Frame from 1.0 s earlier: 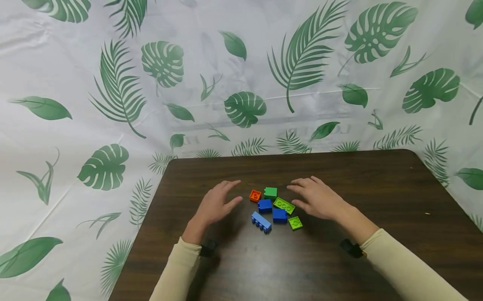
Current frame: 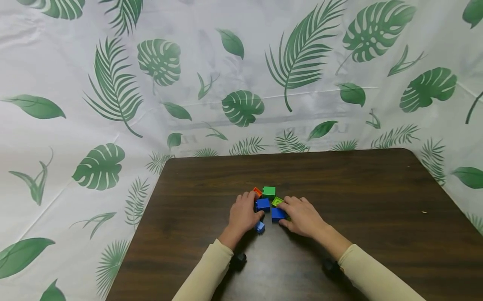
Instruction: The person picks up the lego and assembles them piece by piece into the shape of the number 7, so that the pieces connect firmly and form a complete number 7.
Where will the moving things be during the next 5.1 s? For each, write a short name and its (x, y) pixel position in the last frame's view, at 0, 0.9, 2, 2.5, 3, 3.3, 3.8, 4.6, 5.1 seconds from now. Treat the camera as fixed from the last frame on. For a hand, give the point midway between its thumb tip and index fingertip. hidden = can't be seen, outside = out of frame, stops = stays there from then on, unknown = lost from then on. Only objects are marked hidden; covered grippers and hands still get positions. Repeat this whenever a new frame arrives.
dark blue square brick: (278, 214) (280, 205) (262, 203) stops
right hand: (280, 215) (280, 206) (261, 202) (261, 202) (259, 203) (259, 202) (260, 202) (273, 189) (269, 191)

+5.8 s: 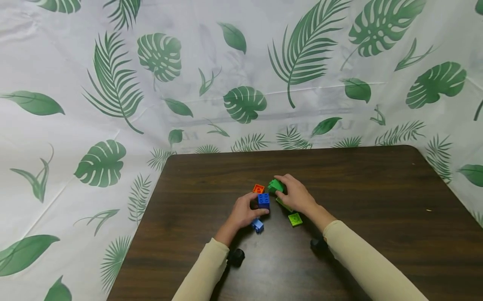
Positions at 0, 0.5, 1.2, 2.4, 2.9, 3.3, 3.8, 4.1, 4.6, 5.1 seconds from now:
green square brick: (275, 186) (276, 184) (268, 187) (264, 194) stops
right hand: (277, 185) (279, 183) (272, 188) (266, 195) (266, 194) (267, 194) (267, 194) (267, 195) (288, 197) (291, 205)

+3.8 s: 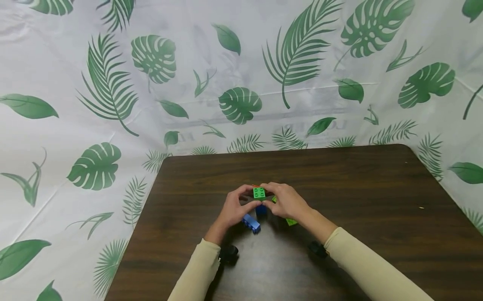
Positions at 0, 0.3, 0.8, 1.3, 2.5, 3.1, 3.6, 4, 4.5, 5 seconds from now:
long lime green plate: (275, 200) (275, 200) (281, 202) (284, 202) (262, 182) (253, 192) stops
right hand: (263, 194) (263, 195) (284, 197) (287, 204) (270, 186) (261, 195) (261, 196) (260, 196) (261, 196) (265, 192)

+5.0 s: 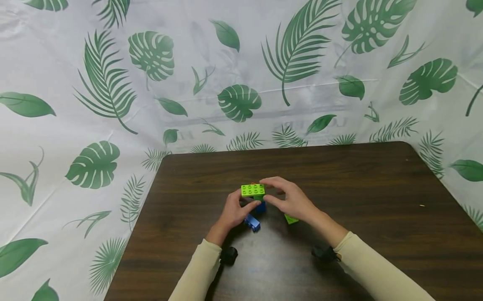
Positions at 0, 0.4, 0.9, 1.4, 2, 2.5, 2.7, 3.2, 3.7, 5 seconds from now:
small lime green square plate: (291, 219) (291, 219) (291, 217) (271, 214) (258, 213) (235, 202) (233, 196) (237, 191) stops
long light blue brick: (252, 222) (252, 222) (252, 222) (252, 222) (252, 222) (251, 220) (250, 219) (252, 223) (255, 226) (245, 186)
left hand: (260, 196) (261, 197) (258, 199) (252, 201) (257, 216) (240, 203) (237, 194) (239, 186) (241, 185) (238, 181)
right hand: (264, 190) (282, 209) (285, 220) (271, 211) (260, 216) (256, 224) (254, 227) (256, 224) (258, 226) (251, 188)

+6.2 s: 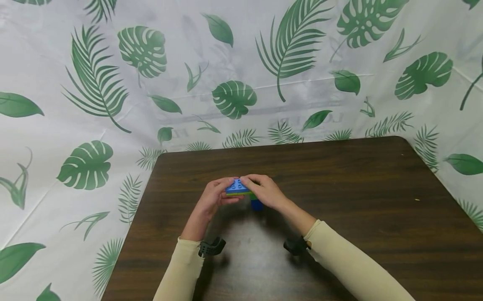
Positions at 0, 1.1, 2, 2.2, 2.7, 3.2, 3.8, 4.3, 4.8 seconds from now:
orange square brick: (250, 181) (250, 181) (250, 181) (250, 181) (250, 181) (250, 181) (253, 181) (265, 187) (267, 178)
right hand: (243, 180) (242, 180) (244, 181) (244, 181) (244, 181) (256, 177) (260, 191) (265, 191) (268, 179)

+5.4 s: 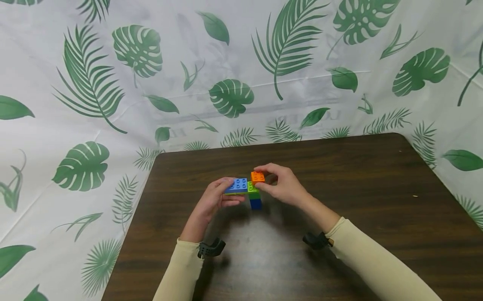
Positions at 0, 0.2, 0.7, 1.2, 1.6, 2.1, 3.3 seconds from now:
dark blue square brick: (256, 207) (256, 207) (256, 207) (256, 207) (256, 207) (256, 207) (274, 234)
dark blue square brick: (255, 201) (255, 201) (255, 201) (255, 201) (255, 201) (255, 201) (272, 218)
green square brick: (254, 196) (254, 196) (254, 196) (254, 196) (254, 196) (254, 196) (270, 204)
long lime green plate: (251, 188) (250, 190) (247, 192) (247, 192) (247, 193) (247, 193) (262, 195)
small lime green square plate: (232, 194) (232, 194) (232, 194) (232, 194) (232, 195) (232, 195) (247, 197)
long light blue brick: (237, 186) (238, 186) (237, 185) (237, 185) (238, 185) (237, 186) (252, 191)
orange square brick: (257, 177) (254, 181) (253, 183) (253, 183) (254, 184) (254, 184) (268, 189)
left hand: (238, 180) (238, 180) (238, 180) (239, 180) (238, 180) (237, 180) (242, 191)
right hand: (257, 178) (254, 182) (252, 184) (253, 184) (253, 185) (253, 185) (271, 189)

